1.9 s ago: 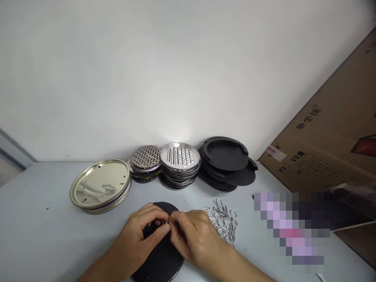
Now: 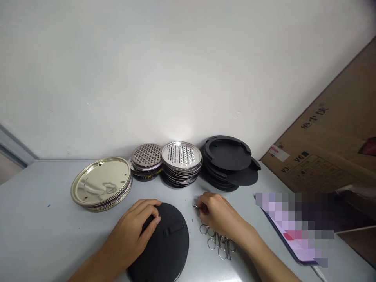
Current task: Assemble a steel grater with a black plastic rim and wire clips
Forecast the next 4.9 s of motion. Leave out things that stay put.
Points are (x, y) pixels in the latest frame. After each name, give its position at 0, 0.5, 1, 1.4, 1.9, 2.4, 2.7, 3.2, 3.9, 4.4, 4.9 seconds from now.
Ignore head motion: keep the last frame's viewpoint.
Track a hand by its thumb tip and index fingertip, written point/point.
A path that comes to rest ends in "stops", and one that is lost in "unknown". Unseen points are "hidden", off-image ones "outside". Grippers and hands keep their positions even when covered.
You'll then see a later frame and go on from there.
small metal split ring: hidden (159, 210) (162, 215) (163, 219) (164, 217) (163, 219) (162, 216) (159, 220) (164, 221) (162, 219) (164, 223)
steel wire snap clip: (197, 206) (174, 210) (167, 214) (167, 215) (168, 215) (166, 215) (166, 214) (167, 215) (168, 218) (167, 219) (167, 221)
left hand: (156, 216)/(158, 221) (158, 213)/(159, 216) (166, 216)/(167, 219) (165, 218)/(163, 219) (165, 218)/(168, 220) (164, 217)/(163, 217) (162, 217)/(163, 216) (160, 218)/(164, 218) (163, 220)/(168, 217) stops
right hand: (206, 211)/(202, 213) (177, 213)/(172, 210) (168, 220)/(162, 217) (173, 228)/(162, 211) (168, 216)/(161, 215) (175, 222)/(163, 209) (174, 219)/(163, 214) (173, 219)/(164, 220) (174, 222)/(167, 229) (173, 223)/(168, 234) (172, 229)/(162, 227)

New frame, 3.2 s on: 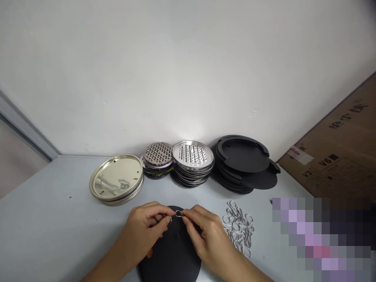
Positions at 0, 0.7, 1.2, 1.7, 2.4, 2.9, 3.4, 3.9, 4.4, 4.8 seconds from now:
small metal split ring: (170, 219) (176, 220) (174, 218) (176, 222) (177, 223) (177, 224) (176, 221) (178, 222) hidden hidden
steel wire snap clip: (179, 214) (180, 217) (179, 218) (179, 220) (181, 225) (180, 223) (178, 222) (180, 221) (182, 228) (181, 211)
left hand: (171, 217)/(176, 217) (175, 218)/(180, 216) (172, 216)/(180, 214) (173, 216)/(181, 217) (174, 225)/(181, 218) (171, 220)/(178, 214) (174, 213)/(178, 210) (176, 216)/(173, 233) (175, 217)/(172, 231) (175, 215)/(178, 220)
right hand: (185, 219)/(176, 219) (186, 221)/(179, 228) (185, 222)/(180, 233) (184, 228)/(174, 226) (184, 228)/(182, 244) (185, 229)/(185, 248) (185, 225)/(180, 239) (184, 230)/(178, 222) (178, 231)/(172, 212) (189, 216)/(180, 208)

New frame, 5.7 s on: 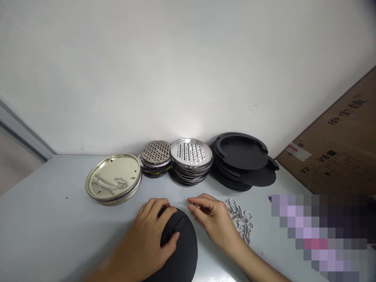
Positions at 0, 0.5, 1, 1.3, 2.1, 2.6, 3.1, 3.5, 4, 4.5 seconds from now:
steel wire snap clip: (186, 204) (179, 207) stops
left hand: (171, 229)/(179, 213) (173, 222)/(173, 202) (173, 223)/(179, 201) stops
right hand: (190, 205)/(184, 201) (183, 208)/(179, 206) (186, 209)/(178, 206) (186, 210)/(179, 205) (186, 209)/(179, 207) stops

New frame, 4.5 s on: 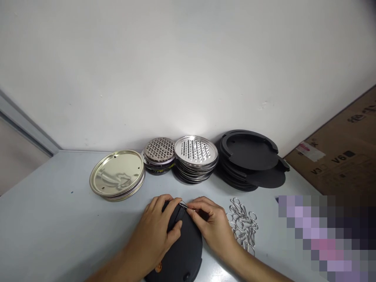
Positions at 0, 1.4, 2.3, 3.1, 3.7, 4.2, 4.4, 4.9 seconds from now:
left hand: (175, 219)/(182, 200) (176, 219)/(184, 199) (175, 219)/(187, 203) (174, 217)/(180, 199) (174, 217)/(185, 201) (174, 219)/(183, 203) (177, 216)/(184, 201) (179, 207)/(183, 204)
right hand: (189, 209)/(184, 207) (192, 213)/(181, 213) (194, 216)/(190, 222) (191, 202)/(187, 200) (192, 196)/(188, 196) (190, 197)/(187, 197) (189, 200)/(184, 198) (186, 211)/(179, 206)

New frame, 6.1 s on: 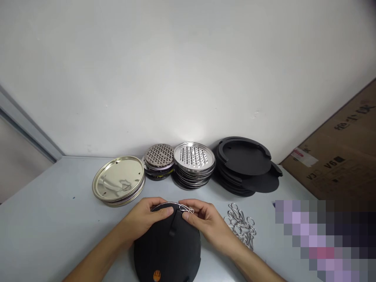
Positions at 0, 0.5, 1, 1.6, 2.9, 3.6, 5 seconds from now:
round steel grater with black plastic back and rim: (167, 244) (169, 236) (168, 229) (175, 225) (177, 227) (176, 228) (150, 228)
steel wire snap clip: (186, 209) (200, 203) (203, 209) hidden hidden hidden hidden
right hand: (183, 213)/(178, 203) (196, 209)/(191, 193) (202, 215)/(195, 200) (196, 203)/(190, 190) (193, 206)/(187, 196) (194, 207)/(186, 196) (199, 198)/(188, 206)

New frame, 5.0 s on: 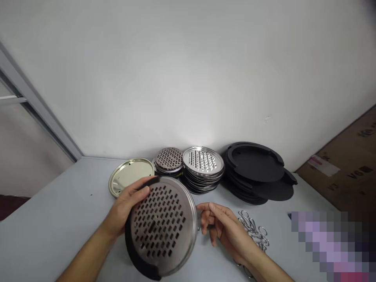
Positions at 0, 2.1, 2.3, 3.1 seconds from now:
round steel grater with black plastic back and rim: (162, 227) hidden (103, 171) (102, 169)

